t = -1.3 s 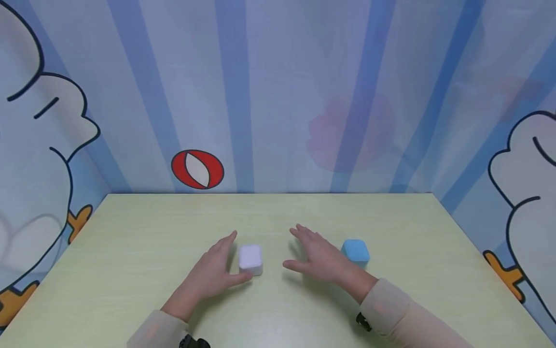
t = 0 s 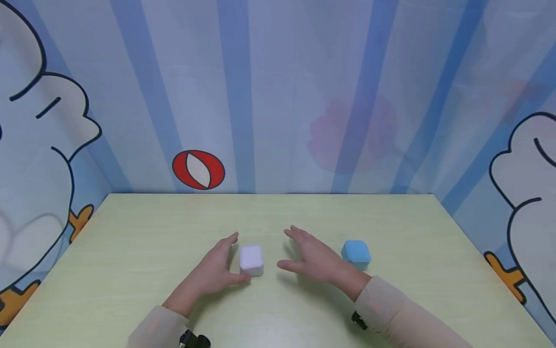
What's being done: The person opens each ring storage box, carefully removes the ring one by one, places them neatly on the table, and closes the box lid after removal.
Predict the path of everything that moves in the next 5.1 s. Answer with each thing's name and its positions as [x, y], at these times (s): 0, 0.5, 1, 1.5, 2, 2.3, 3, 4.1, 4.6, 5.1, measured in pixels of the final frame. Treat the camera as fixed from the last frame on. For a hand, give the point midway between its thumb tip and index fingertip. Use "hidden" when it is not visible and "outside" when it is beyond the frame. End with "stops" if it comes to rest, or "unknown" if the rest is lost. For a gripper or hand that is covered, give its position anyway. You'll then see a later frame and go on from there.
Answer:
right hand: [281, 240] [278, 241] [275, 243] [273, 244] [268, 246] [265, 247] [258, 248] stops

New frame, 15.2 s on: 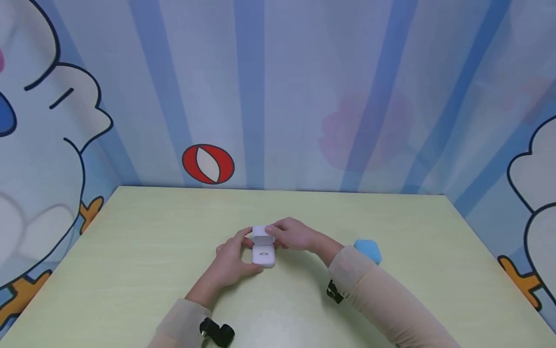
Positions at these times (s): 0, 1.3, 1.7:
right hand: [266, 227] [273, 232] [274, 235]

